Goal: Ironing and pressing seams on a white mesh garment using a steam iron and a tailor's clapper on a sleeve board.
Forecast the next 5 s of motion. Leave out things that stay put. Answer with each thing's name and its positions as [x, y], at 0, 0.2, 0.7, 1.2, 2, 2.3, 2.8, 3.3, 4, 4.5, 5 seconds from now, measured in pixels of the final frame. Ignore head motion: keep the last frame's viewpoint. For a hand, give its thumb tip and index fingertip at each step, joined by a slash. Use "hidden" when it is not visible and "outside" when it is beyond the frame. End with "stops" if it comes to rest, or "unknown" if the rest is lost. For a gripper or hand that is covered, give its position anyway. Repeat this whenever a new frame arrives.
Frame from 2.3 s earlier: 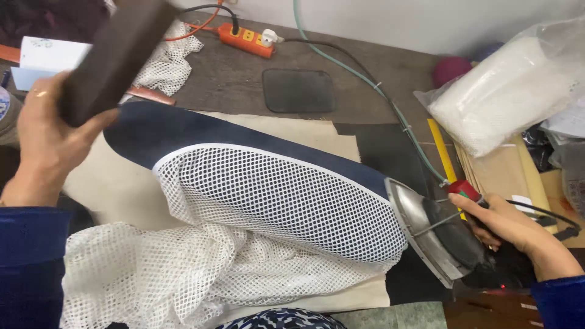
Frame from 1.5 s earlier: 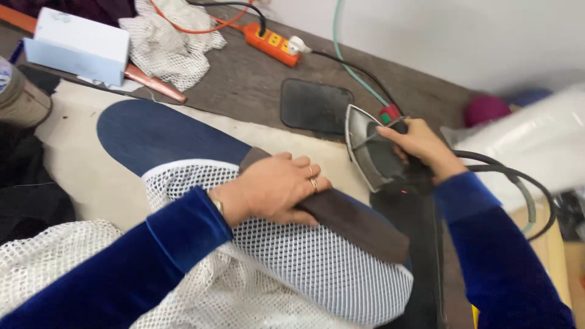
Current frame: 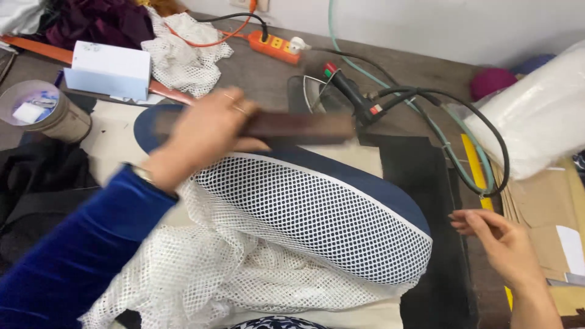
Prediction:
steam iron with black handle and red button: [338, 105] [338, 105] [338, 105] [338, 105] [338, 105] [338, 105] [338, 105] [338, 105] [338, 105] [339, 102] [371, 107]
dark wooden tailor's clapper: [254, 127] [189, 120] [192, 120] [187, 122] stops
white mesh garment: [265, 247] [265, 247] [253, 241] [261, 245] [296, 268] [295, 267] [289, 263] [261, 251] [288, 242] [268, 231] [275, 241]
left hand: [268, 152]/[256, 114] [210, 136]/[190, 102] [222, 133]/[211, 101] [283, 173]/[278, 166] [262, 259]/[254, 258] [242, 232]/[231, 239] [190, 224]/[196, 217] unknown
right hand: [466, 214]/[452, 215] [428, 200]/[417, 201] [342, 188]/[342, 173] [324, 180]/[323, 160] outside [508, 261]/[504, 252] [494, 244]/[491, 236] [469, 258]/[465, 260] [434, 237]/[430, 233] [346, 92]/[352, 87] [369, 74]/[375, 94]

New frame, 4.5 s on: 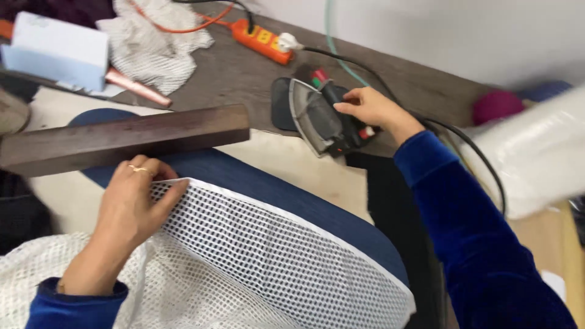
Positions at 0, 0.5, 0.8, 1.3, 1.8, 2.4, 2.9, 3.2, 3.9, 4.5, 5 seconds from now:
steam iron with black handle and red button: [327, 117] [360, 135] [464, 266] [395, 308] [349, 274] [258, 228] [356, 283] [420, 316] [222, 233] [352, 277] outside
dark wooden tailor's clapper: [128, 139] [128, 139] [128, 139] [128, 139] [128, 139] [128, 139] [128, 139] [128, 139] [128, 139] [148, 130] [285, 214]
white mesh garment: [224, 270] [232, 279] [232, 263] [217, 265] [219, 276] [215, 275] [220, 273] [220, 276] [227, 274] stops
left hand: [184, 182]/[173, 181] [181, 181]/[170, 178] [180, 175]/[170, 173] [182, 174]/[174, 173] [212, 222]/[216, 191] [139, 196]/[147, 168] [143, 198]/[148, 179] [170, 207]/[175, 182] [102, 156]/[110, 135] [170, 155]/[161, 110] [289, 237]/[306, 195]
right hand: [337, 106]/[345, 98] [363, 94]/[367, 116] [485, 202]/[507, 276] [388, 277]/[432, 303] [342, 243]/[382, 264] [223, 199]/[279, 196] [339, 244]/[391, 262] [425, 277]/[466, 306] [185, 200]/[248, 206] [338, 229]/[390, 252] [481, 282]/outside

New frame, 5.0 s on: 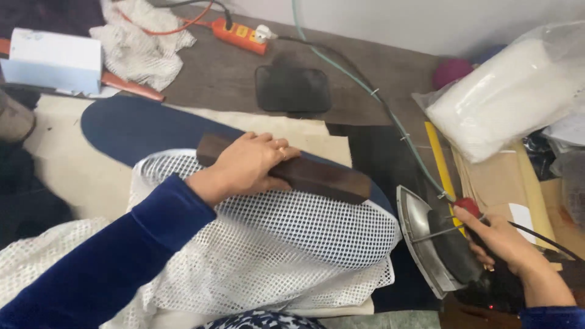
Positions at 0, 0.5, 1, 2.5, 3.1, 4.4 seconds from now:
steam iron with black handle and red button: [448, 247] [362, 124] [298, 94] stops
dark wooden tailor's clapper: [283, 169] [318, 175] [317, 181] [131, 124] stops
white mesh garment: [247, 251] [247, 251] [247, 251] [231, 247] [227, 251] [235, 247]
left hand: [290, 189]/[299, 153] [321, 199]/[324, 164] [327, 204]/[324, 170] [167, 143]/[156, 97] [222, 176]/[214, 166] [118, 159]/[118, 166]
right hand: [453, 205]/[476, 239] [358, 105]/[373, 120] [291, 75]/[302, 76] [285, 173]/[283, 164] [255, 174]/[253, 174] [431, 239]/[429, 244]

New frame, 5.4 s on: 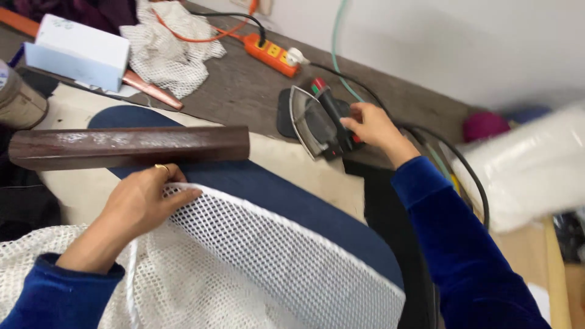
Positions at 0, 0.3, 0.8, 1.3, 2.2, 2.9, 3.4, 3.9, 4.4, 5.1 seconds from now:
steam iron with black handle and red button: [323, 122] [325, 125] [449, 217] [414, 326] [266, 227] [358, 287] [393, 304] [240, 242] [333, 276] outside
dark wooden tailor's clapper: [131, 147] [131, 147] [131, 147] [131, 147] [131, 147] [128, 149] [134, 145] [138, 147] [135, 147] [266, 214]
white mesh garment: [224, 270] [220, 270] [235, 283] [223, 279] [216, 288] stops
left hand: [198, 193]/[182, 192] [199, 198]/[186, 193] [201, 192]/[183, 190] [197, 186]/[180, 184] [152, 164]/[139, 159] [173, 148]/[173, 124] [177, 145]/[174, 125] [180, 146]/[180, 128] [174, 163]/[178, 125] [290, 242]/[307, 207]
right hand: [343, 122]/[350, 113] [321, 102]/[324, 116] [468, 175]/[472, 217] [409, 303]/[447, 328] [223, 208]/[264, 193] [343, 257]/[396, 273] [399, 272]/[425, 295] [209, 211]/[275, 213] [329, 230]/[366, 248] [488, 313]/outside

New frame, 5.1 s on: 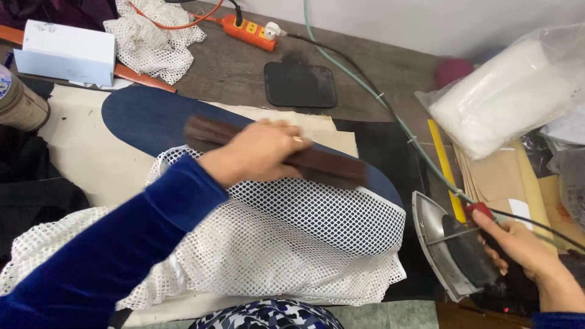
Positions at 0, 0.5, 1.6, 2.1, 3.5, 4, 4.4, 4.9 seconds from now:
steam iron with black handle and red button: [462, 251] [387, 129] [302, 81] stops
dark wooden tailor's clapper: [276, 154] [334, 175] [351, 137] [273, 136] [166, 115] stops
white mesh garment: [251, 242] [251, 242] [251, 242] [251, 242] [256, 240] [284, 224] [249, 285] [259, 228]
left hand: [300, 177]/[309, 146] [352, 204]/[359, 171] [349, 161]/[381, 121] [297, 167]/[315, 122] [239, 192]/[240, 170] [147, 232]/[157, 194] unknown
right hand: [472, 209]/[487, 245] [386, 105]/[395, 111] [443, 113]/[434, 120] [442, 160]/[429, 163] [328, 159]/[326, 162] [464, 130]/[463, 127] [544, 278]/[538, 283] [402, 212]/[401, 219]

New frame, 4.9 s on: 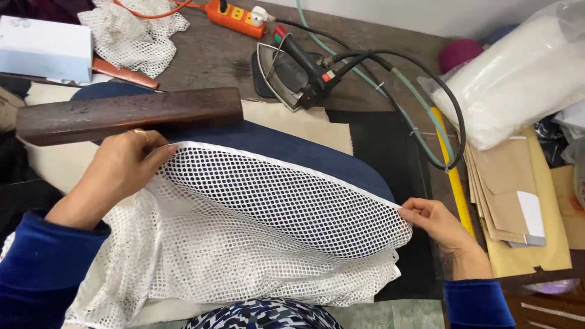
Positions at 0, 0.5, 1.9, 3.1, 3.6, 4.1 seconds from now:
steam iron with black handle and red button: [292, 73] [292, 73] [424, 190] [251, 165] [309, 179] [374, 199]
white mesh garment: [247, 228] [245, 229] [246, 234] [229, 243] stops
left hand: [173, 148]/[168, 156] [173, 146]/[165, 155] [187, 153]/[177, 155] [119, 139]/[110, 142] [130, 124]/[112, 104] [154, 128]/[146, 92]
right hand: [398, 212]/[397, 219] [403, 189]/[399, 188] [441, 170]/[440, 178] [202, 153]/[229, 127] [279, 162]/[300, 157] [370, 180]/[401, 196]

